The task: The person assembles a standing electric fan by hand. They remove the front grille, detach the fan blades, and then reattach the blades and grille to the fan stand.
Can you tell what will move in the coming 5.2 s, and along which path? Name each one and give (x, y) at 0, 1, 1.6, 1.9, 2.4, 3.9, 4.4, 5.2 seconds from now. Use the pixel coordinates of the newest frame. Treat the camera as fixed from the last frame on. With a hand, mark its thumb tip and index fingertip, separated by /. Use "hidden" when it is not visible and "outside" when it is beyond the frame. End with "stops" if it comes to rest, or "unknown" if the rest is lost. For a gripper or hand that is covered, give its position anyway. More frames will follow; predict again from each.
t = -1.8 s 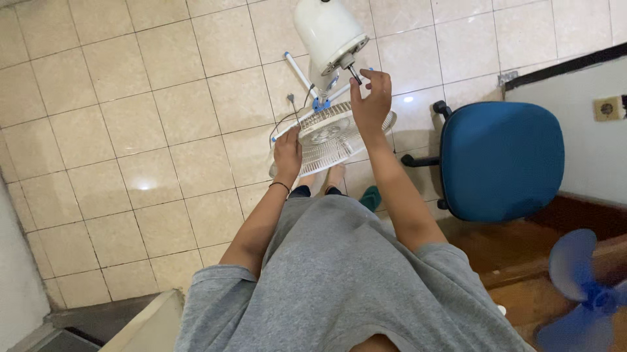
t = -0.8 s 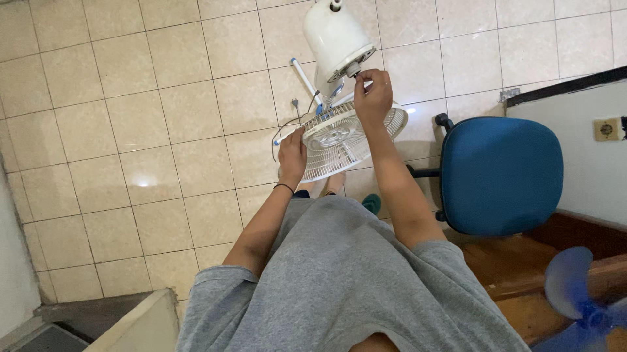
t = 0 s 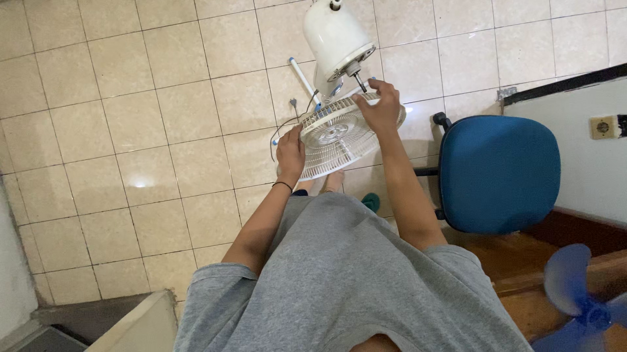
right hand: (356, 96)/(371, 83) (423, 61)/(420, 60) (343, 94)/(366, 72) (373, 72)/(374, 74) (363, 85)/(373, 79) (393, 68)/(393, 69) (352, 96)/(349, 97) (407, 96)/(406, 93)

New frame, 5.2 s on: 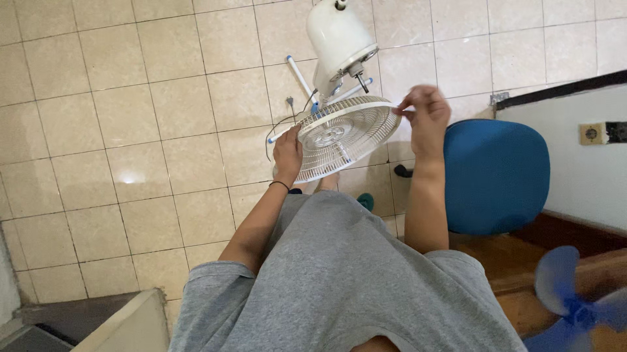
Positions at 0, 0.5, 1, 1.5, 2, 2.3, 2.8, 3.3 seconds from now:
white rear fan grille: (336, 134) (359, 138) (381, 127) (376, 97) (368, 85) (364, 80) (354, 71) (356, 71)
left hand: (296, 141)/(299, 125) (307, 140)/(312, 124) (309, 133)/(314, 116) (280, 125)/(281, 108) (273, 133)/(270, 117) (270, 134)/(267, 121) (259, 135)/(255, 123) (266, 108)/(264, 95)
right hand: (411, 98)/(410, 94) (372, 149)/(371, 146) (372, 138)/(375, 131) (363, 112)/(370, 100) (356, 97)/(364, 85) (357, 90)/(366, 73) (352, 85)/(364, 59) (354, 80)/(366, 56)

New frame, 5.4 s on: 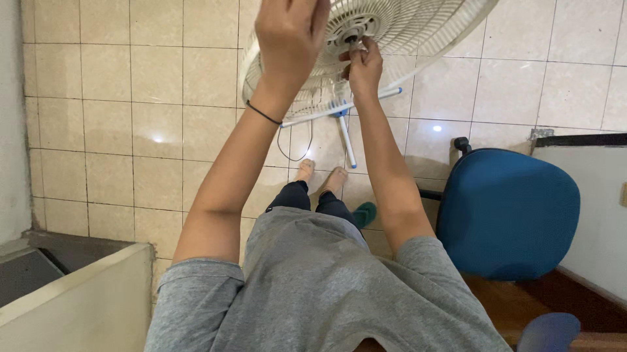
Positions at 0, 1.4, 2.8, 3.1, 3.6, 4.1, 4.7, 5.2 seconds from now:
right hand: (355, 49)/(361, 36) (365, 46)/(371, 48) (351, 54)/(369, 34) (345, 52)/(369, 34) (343, 53)/(370, 36) (345, 52)/(370, 33) (358, 62)/(370, 33) (357, 72)/(370, 37)

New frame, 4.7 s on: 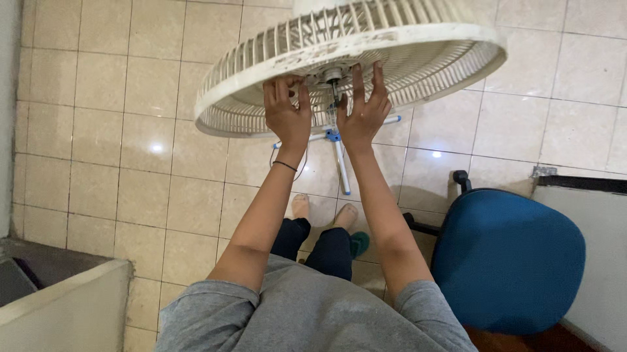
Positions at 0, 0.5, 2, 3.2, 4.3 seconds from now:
left hand: (304, 84)/(296, 81) (302, 90)/(293, 80) (328, 104)/(316, 86) (369, 162)/(364, 144) outside/(440, 349)
right hand: (346, 95)/(359, 65) (345, 105)/(358, 69) (341, 110)/(356, 75) (383, 170)/(413, 149) outside

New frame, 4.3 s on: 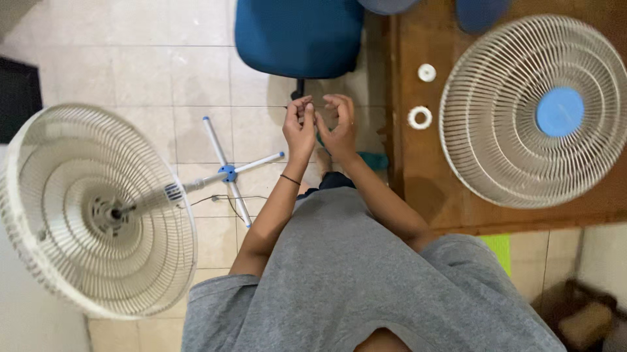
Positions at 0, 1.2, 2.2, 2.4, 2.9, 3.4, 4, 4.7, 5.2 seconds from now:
white plastic ring nut: (419, 117) (422, 116) (231, 132) (200, 150) (151, 173) (132, 200) (101, 211) (108, 217) (97, 221)
left hand: (310, 106)/(311, 102) (397, 119)/(401, 111) (235, 145)/(233, 136) (211, 162)/(209, 152) (165, 195)/(161, 190) (124, 227)/(139, 209) (102, 225)/(124, 206) (99, 227)/(125, 211) (105, 225)/(130, 208)
right hand: (317, 115)/(326, 100) (406, 119)/(429, 110) (241, 140)/(241, 113) (215, 155)/(207, 129) (173, 176)/(154, 154) (154, 200)/(133, 181) (128, 208)/(103, 191) (131, 217)/(116, 196) (118, 222)/(106, 201)

